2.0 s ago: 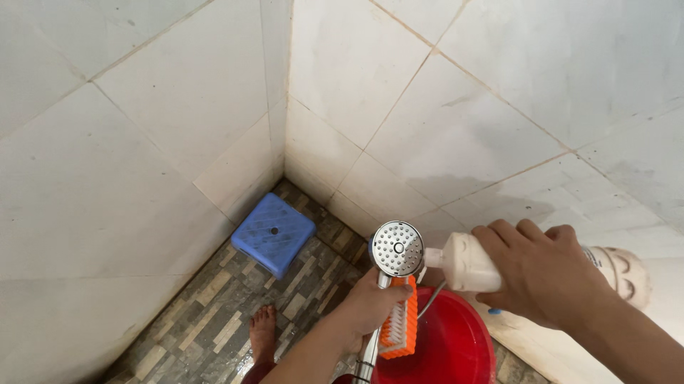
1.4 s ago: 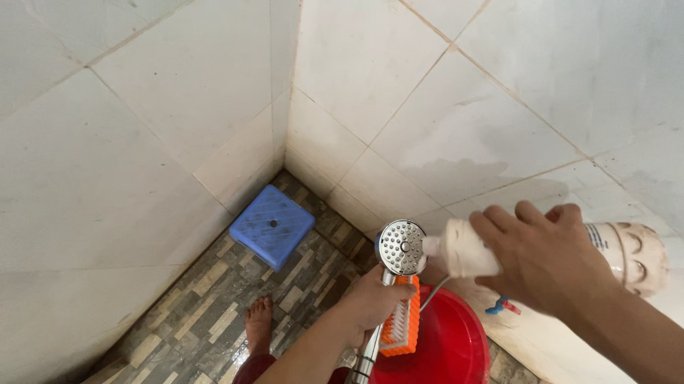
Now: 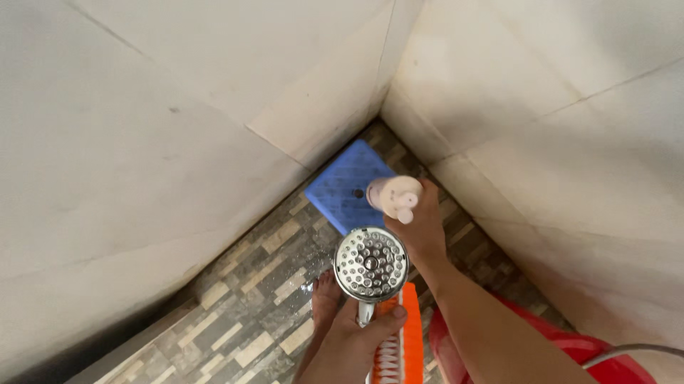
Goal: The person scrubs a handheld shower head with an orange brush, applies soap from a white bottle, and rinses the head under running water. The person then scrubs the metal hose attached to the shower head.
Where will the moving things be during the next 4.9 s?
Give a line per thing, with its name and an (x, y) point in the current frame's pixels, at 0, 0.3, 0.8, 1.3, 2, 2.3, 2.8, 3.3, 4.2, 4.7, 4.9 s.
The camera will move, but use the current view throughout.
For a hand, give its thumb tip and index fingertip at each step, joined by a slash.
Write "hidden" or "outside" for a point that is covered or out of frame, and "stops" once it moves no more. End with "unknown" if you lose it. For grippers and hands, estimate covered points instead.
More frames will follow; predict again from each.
chrome handheld shower head: (370, 272) (362, 263) (374, 256) (440, 250) (489, 307) (565, 300) (552, 332) (606, 302) (586, 314) (573, 303) (579, 346)
orange scrub brush: (401, 341) (397, 327) (402, 313) (445, 289) (518, 324) (542, 330) (623, 306) (582, 305) outside (653, 305) (678, 360)
white soap bottle: (394, 197) (335, 198) stops
metal shower hose: (631, 349) (592, 322) (468, 266) (493, 262) (574, 309) (615, 325) hidden hidden (569, 383) hidden hidden
left hand: (395, 312)/(393, 287) (392, 296)/(387, 270) (377, 269)/(382, 258) (409, 275)/(448, 306) (469, 278)/(499, 355) (493, 278)/(532, 351) (526, 299)/(542, 339) (533, 276)/(557, 343) (556, 280)/(559, 356) (559, 307)/(570, 356) (553, 326)/(560, 377)
right hand: (386, 215)/(420, 180) (362, 218)/(401, 169) (403, 305)/(415, 264) (438, 313)/(448, 259) (507, 346)/(536, 286) (531, 367)/(554, 297) (584, 322)/(626, 272) (561, 334)/(602, 281) (643, 328)/outside (603, 329)/(665, 287) (628, 369)/outside

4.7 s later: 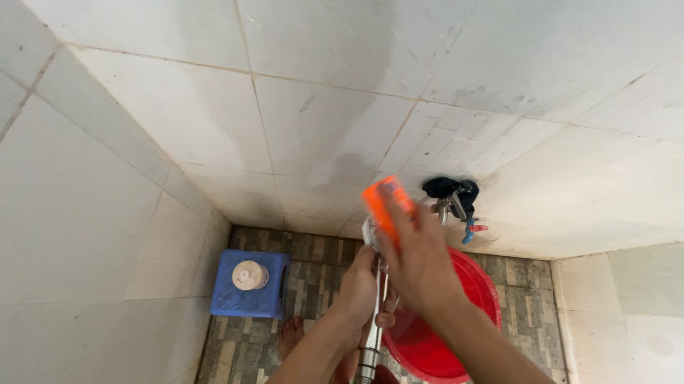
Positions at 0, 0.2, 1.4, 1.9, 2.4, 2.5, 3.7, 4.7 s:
chrome handheld shower head: (372, 237) (395, 258) (395, 260) (389, 266) (404, 261) (417, 229) (394, 225) (399, 212)
orange scrub brush: (389, 209) (421, 228) (427, 242) (414, 252) (415, 229) (395, 252) (397, 270) (401, 253)
metal shower hose: hidden hidden (408, 303) (404, 317) (419, 308) (408, 316) (432, 239) (433, 226)
left hand: (367, 246)/(394, 269) (375, 259)/(399, 286) (379, 265)/(401, 286) (393, 274)/(394, 243) (408, 284)/(399, 249) (402, 284)/(397, 258) (353, 231)/(407, 240) (348, 220)/(407, 232)
right hand: (381, 243)/(386, 195) (408, 254)/(409, 203) (410, 273)/(416, 226) (406, 270)/(413, 218) (407, 263)/(395, 217) (402, 272)/(384, 224) (399, 305)/(388, 256) (398, 287)/(395, 238)

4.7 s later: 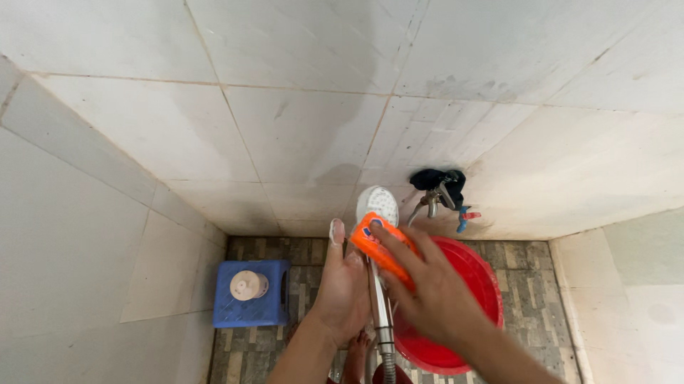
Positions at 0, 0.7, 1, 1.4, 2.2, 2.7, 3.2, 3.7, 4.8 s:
chrome handheld shower head: (377, 207) (383, 225) (395, 197) (386, 195) (416, 186) (396, 204) (395, 186) (392, 232) (389, 203)
orange scrub brush: (384, 247) (430, 203) (446, 180) (421, 187) (391, 206) (385, 270) (423, 217) (410, 195) (422, 202)
metal shower hose: (413, 217) (409, 282) (414, 277) (413, 278) (404, 299) (421, 226) (417, 291) (412, 287) (407, 294)
left hand: (327, 222)/(389, 226) (395, 253)/(387, 234) (388, 275)/(374, 261) (378, 277)/(366, 270) (386, 293)/(370, 281) (388, 281)/(375, 266) (366, 272)/(390, 282) (365, 266)/(385, 303) (371, 272)/(381, 264)
right hand: (385, 282)/(376, 233) (407, 212)/(423, 187) (418, 189)/(463, 161) (402, 223)/(422, 164) (387, 232)/(383, 186) (392, 293)/(376, 244) (413, 242)/(416, 193) (400, 229)/(410, 184) (412, 217)/(439, 169)

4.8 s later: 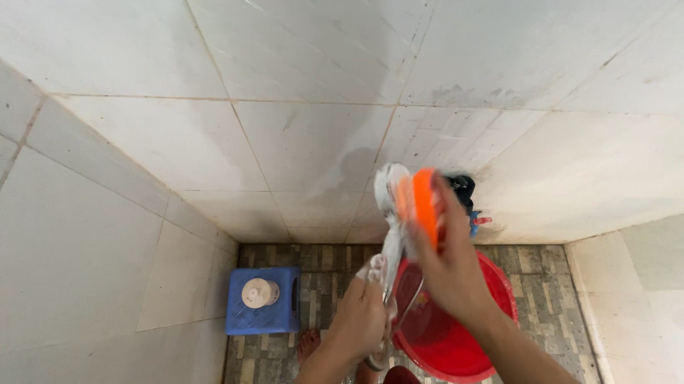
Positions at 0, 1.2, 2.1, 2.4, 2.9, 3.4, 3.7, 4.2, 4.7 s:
chrome handheld shower head: (391, 208) (392, 216) (386, 216) (394, 208) (359, 203) (414, 209) (322, 201) (332, 206) (285, 310)
orange scrub brush: (423, 208) (391, 274) (408, 264) (414, 259) (414, 279) (407, 274) (420, 279) (432, 236) (428, 219)
metal shower hose: (413, 299) (421, 235) (395, 332) (398, 327) (393, 339) (424, 238) (404, 327) (422, 322) (423, 295)
left hand: (375, 278)/(385, 269) (364, 278)/(371, 294) (369, 279)/(376, 282) (373, 280)/(379, 264) (385, 272)/(391, 264) (395, 288)/(390, 258) (366, 251)/(385, 248) (392, 284)/(383, 276) (372, 275)/(357, 265)
right hand: (414, 223)/(440, 174) (390, 293)/(395, 245) (407, 258)/(426, 230) (410, 257)/(426, 232) (415, 277)/(422, 238) (409, 297)/(406, 241) (432, 267)/(415, 249) (452, 228)/(414, 250) (414, 250)/(424, 194)

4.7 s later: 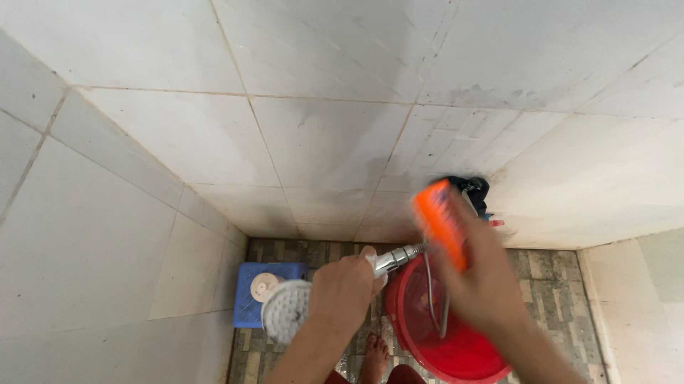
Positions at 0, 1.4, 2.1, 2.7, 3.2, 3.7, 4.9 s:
chrome handheld shower head: (294, 307) (289, 314) (285, 310) (294, 345) (337, 364) (332, 362) (343, 359)
orange scrub brush: (441, 223) (421, 239) (394, 256) (405, 264) (391, 276) (406, 263) (429, 226)
metal shower hose: (433, 299) (408, 306) (440, 233) (440, 234) (418, 246) (439, 233) (414, 248)
left hand: (382, 277)/(367, 266) (363, 274)/(358, 255) (361, 274)/(357, 250) (379, 289)/(366, 262) (382, 293)/(379, 296) (383, 292)/(377, 288) (398, 298)/(400, 275)
right hand: (426, 253)/(439, 197) (402, 263)/(420, 212) (395, 280)/(405, 224) (403, 282)/(414, 231) (399, 298)/(389, 245) (401, 291)/(403, 239) (423, 248)/(424, 198)

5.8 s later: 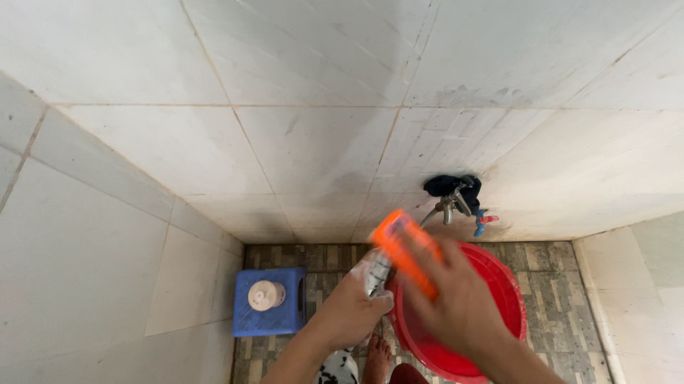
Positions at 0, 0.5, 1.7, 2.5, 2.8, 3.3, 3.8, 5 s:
chrome handheld shower head: (339, 366) (335, 366) (326, 356) (324, 364) (325, 366) (329, 367) (323, 370) (321, 356)
orange scrub brush: (407, 250) (410, 245) (411, 230) (397, 267) (401, 271) (401, 265) (414, 255) (409, 246)
metal shower hose: (427, 218) (428, 217) (435, 214) (421, 240) (420, 238) (422, 244) (382, 268) (379, 261)
left hand: (391, 298)/(393, 256) (388, 313)/(392, 262) (380, 283)/(376, 244) (393, 299)/(394, 257) (395, 308)/(390, 267) (397, 306)/(397, 274) (392, 305)/(389, 269) (381, 279)/(386, 271)
right hand: (403, 290)/(395, 234) (401, 282)/(396, 230) (401, 259)/(403, 209) (399, 291)/(390, 237) (400, 292)/(395, 239) (401, 296)/(397, 241) (407, 277)/(411, 224) (403, 271)/(405, 220)

